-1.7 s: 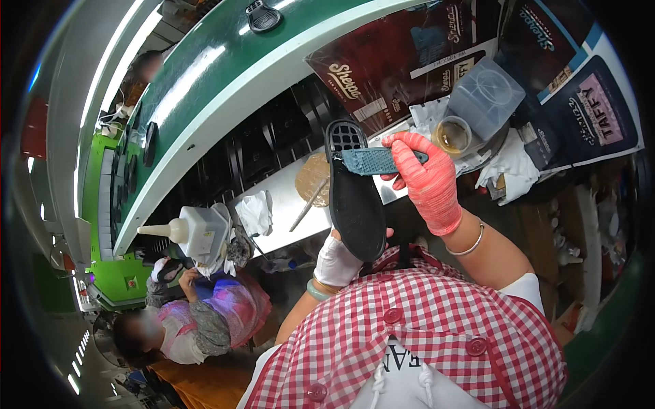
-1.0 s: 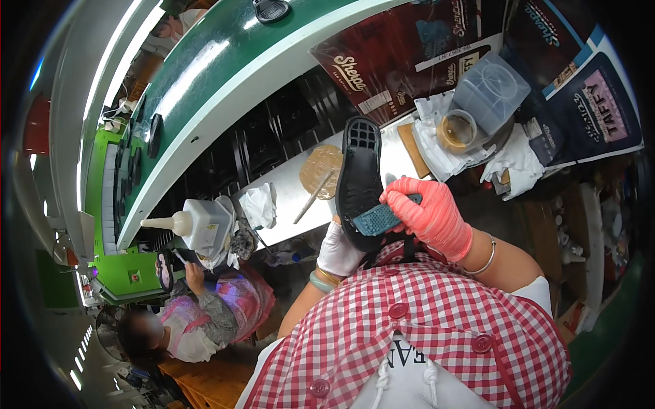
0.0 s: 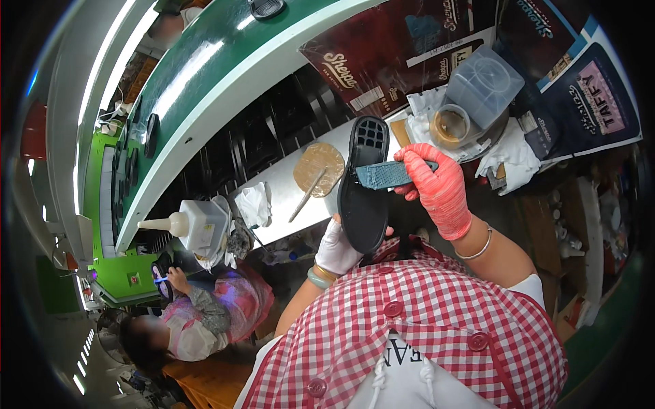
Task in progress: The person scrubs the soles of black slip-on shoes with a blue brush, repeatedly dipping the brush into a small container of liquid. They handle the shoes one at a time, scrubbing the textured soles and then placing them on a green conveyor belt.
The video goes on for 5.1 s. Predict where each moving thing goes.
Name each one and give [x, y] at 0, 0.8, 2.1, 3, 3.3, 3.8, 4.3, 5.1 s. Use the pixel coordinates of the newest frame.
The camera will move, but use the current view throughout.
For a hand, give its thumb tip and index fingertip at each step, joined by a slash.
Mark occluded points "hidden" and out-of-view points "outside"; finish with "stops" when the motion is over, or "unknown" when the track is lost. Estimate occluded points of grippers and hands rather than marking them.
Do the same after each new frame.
blue brush: [389, 174] [360, 218] [401, 203] [380, 113] [422, 86] [401, 97] [380, 97] [373, 105]
black shoe sole: [364, 186] [382, 192] [373, 215] [331, 164] [219, 66] [210, 57] stops
black shoe sole: hidden hidden hidden [153, 131] [153, 131] [153, 131] [142, 130] [134, 128]
black shoe sole: hidden hidden hidden [135, 164] [135, 164] [135, 164] [135, 164] [132, 137]
left hand: [331, 215]/[371, 202] [331, 195]/[363, 198] [333, 196]/[355, 210] [277, 188]/[301, 183] [174, 108]/[193, 88] [172, 97]/[160, 101] [149, 132]/[147, 133] [140, 147]/[134, 141]
right hand: [409, 156]/[397, 160] [367, 195]/[364, 201] [410, 187]/[408, 188] [433, 126]/[421, 105] [466, 102]/[462, 86] [432, 112]/[434, 96] [401, 106]/[407, 92] [400, 112]/[400, 103]

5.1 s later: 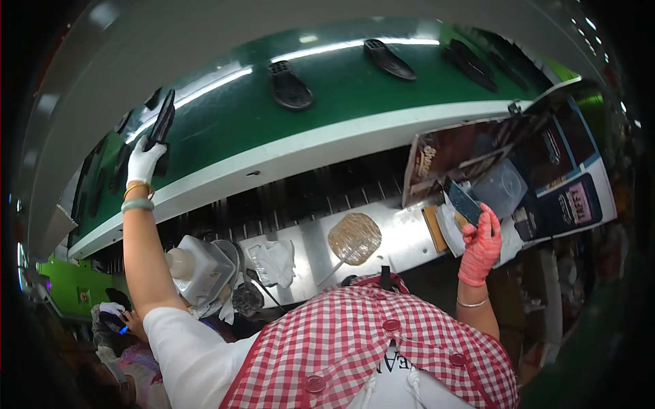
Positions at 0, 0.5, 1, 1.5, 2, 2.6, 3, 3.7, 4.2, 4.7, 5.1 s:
blue brush: [465, 203] [496, 225] [479, 221] [480, 223] [462, 243] [453, 263] [456, 270] [451, 275] [462, 278] [486, 221] [480, 223]
black shoe sole: [164, 119] [417, 234] [413, 231] [424, 247] [434, 243] [430, 237] [442, 249] [442, 283] [435, 286] [399, 261] [404, 267]
black shoe sole: [157, 128] [426, 246] [432, 240] [438, 240] stops
left hand: [162, 146]/[150, 135] [398, 263]/[392, 235] [408, 262]/[396, 245] [409, 257]/[421, 253] [395, 248]/[426, 246] [389, 245]/[422, 233] [403, 243]/[429, 244] [422, 242]/[443, 269] [418, 252]/[433, 274] [361, 265]/[382, 260] [378, 272]/[398, 273]
right hand: [487, 214]/[483, 207] [511, 225]/[507, 223] [486, 218]/[484, 217] [490, 217]/[486, 217] [479, 231]/[469, 232] [464, 254]/[456, 254] [465, 262]/[459, 259] [452, 265]/[447, 266] [471, 267]/[463, 269] [496, 217]/[493, 216] [492, 217]/[488, 217]

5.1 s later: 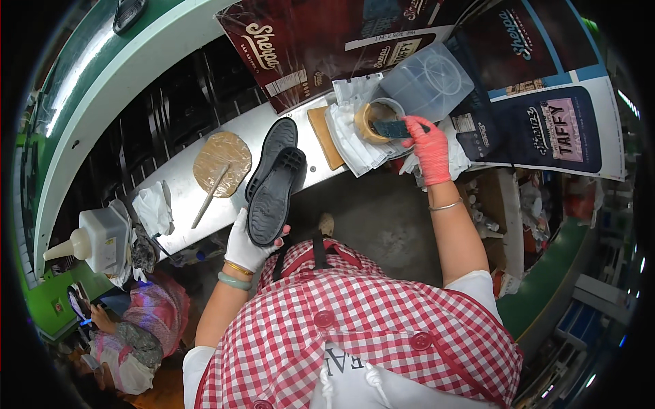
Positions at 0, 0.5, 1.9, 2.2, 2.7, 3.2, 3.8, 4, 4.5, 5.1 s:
blue brush: [393, 129] [315, 182] [311, 208] [308, 235] [293, 240] [303, 237] [329, 225] [340, 214] [317, 198] [385, 126]
black shoe sole: [274, 196] [274, 159] [279, 176] [281, 176] [296, 214] [304, 227] [292, 230] [286, 226] [278, 220] [78, 72]
left hand: [243, 207]/[272, 203] [238, 187]/[279, 168] [242, 220]/[286, 189] [239, 205]/[277, 182] [260, 195]/[298, 199] [264, 201]/[300, 217] [251, 200]/[287, 219] [239, 198]/[279, 214] [227, 217]/[270, 215] [219, 158]/[222, 156]
right hand: [411, 120]/[407, 120] [347, 157]/[329, 156] [336, 189]/[323, 190] [328, 215]/[316, 215] [298, 216]/[296, 218] [301, 217]/[299, 216] [337, 211]/[330, 207] [355, 201]/[346, 200] [374, 195]/[360, 184] [426, 133]/[412, 121]

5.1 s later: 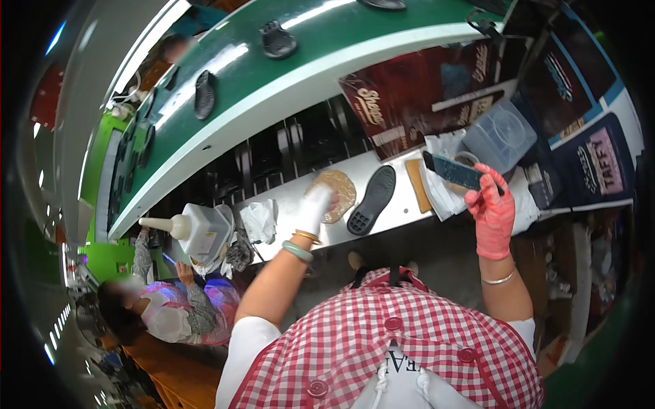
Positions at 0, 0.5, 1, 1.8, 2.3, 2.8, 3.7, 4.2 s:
blue brush: [457, 173] [474, 177] [470, 180] [403, 216] [393, 244] [386, 250] [450, 204] [472, 177]
black shoe sole: [372, 199] [384, 198] [379, 215] [380, 210] [382, 207] [393, 240] [373, 213] [376, 209]
left hand: [330, 188]/[332, 188] [380, 222]/[364, 206] [370, 236]/[375, 209] [330, 215]/[382, 209] [334, 206]/[382, 195] [361, 204]/[406, 222] [357, 218]/[374, 209] [352, 218]/[375, 213]
right hand: [487, 177]/[478, 169] [486, 173]/[485, 171] [485, 175]/[484, 175] [422, 201]/[412, 203] [409, 231]/[401, 230] [394, 226]/[392, 232] [478, 193]/[469, 194] [482, 172]/[481, 171]

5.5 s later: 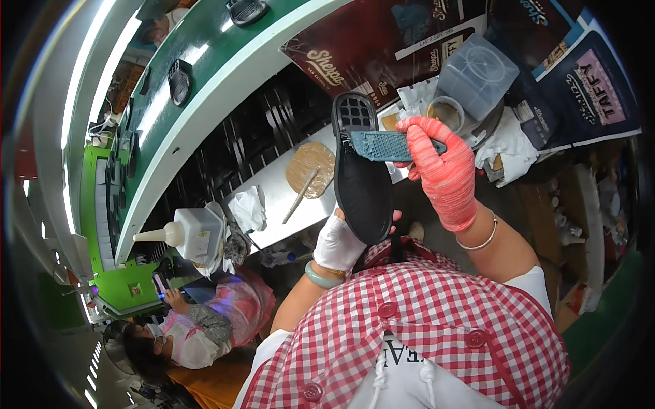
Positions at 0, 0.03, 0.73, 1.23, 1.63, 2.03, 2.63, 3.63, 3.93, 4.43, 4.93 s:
blue brush: [387, 145] [389, 142] [389, 172] [383, 198] [367, 199] [356, 209] [380, 206] [379, 190] [415, 141] [442, 135] [432, 110]
black shoe sole: [361, 169] [363, 169] [367, 164] [369, 160] [381, 177] [381, 208] [386, 209] [371, 194] [359, 177] [328, 168] [151, 110]
left hand: [338, 205]/[371, 184] [340, 207]/[372, 186] [336, 197]/[377, 182] [327, 177]/[367, 169] [332, 176]/[371, 177] [346, 186]/[374, 191] [342, 182]/[371, 194] [328, 177]/[363, 184] [317, 192]/[351, 182] [292, 209]/[315, 175] [145, 145]/[152, 123]
right hand: [412, 130]/[400, 129] [414, 126]/[402, 125] [412, 147]/[400, 154] [399, 177]/[390, 181] [372, 173]/[370, 180] [351, 192]/[355, 191] [383, 188]/[383, 190] [408, 200]/[397, 189] [453, 133]/[444, 121] [476, 113]/[461, 111] [461, 95]/[449, 94]

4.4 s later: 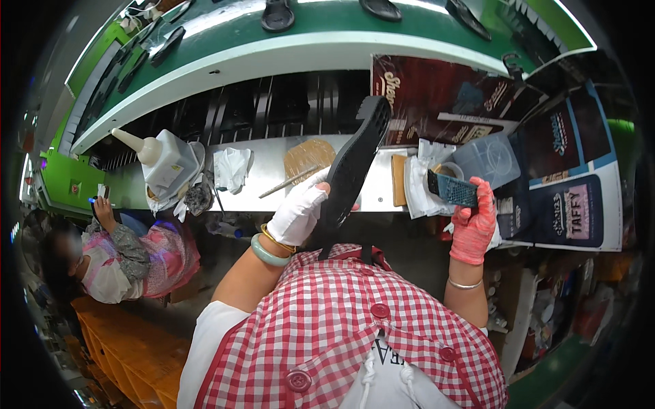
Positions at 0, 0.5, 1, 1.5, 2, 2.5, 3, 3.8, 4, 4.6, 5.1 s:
blue brush: [453, 190] [452, 170] [422, 163] [419, 162] [389, 150] [411, 178] [462, 212] [455, 187] [454, 187] [412, 184] [401, 199]
black shoe sole: [353, 169] [221, 21] [234, 20] stops
black shoe sole: [168, 45] [168, 45] [168, 45] [156, 54] [147, 61] [188, 8] [365, 178] [371, 190] [377, 184] [382, 178] [383, 176]
black shoe sole: [133, 71] [133, 71] [133, 71] [133, 71] [146, 60] [167, 45] [374, 184] [386, 197] [386, 197] hidden hidden
left hand: [326, 184]/[348, 168] [196, 46]/[219, 32] [189, 29]/[181, 29] [160, 44]/[152, 40] [148, 71]/[143, 71] [153, 49]/[163, 45] [346, 206]/[340, 179] [356, 204]/[364, 187] [360, 196]/[374, 185] [341, 164]/[376, 176] [338, 164]/[376, 170]
right hand: [485, 187]/[475, 181] [479, 170]/[470, 165] [449, 169]/[443, 165] [444, 166]/[438, 161] [417, 159]/[412, 154] [439, 184]/[430, 181] [484, 215]/[475, 212] [466, 186]/[464, 185] [465, 185]/[463, 185] [439, 179]/[428, 177] [424, 191]/[413, 190]

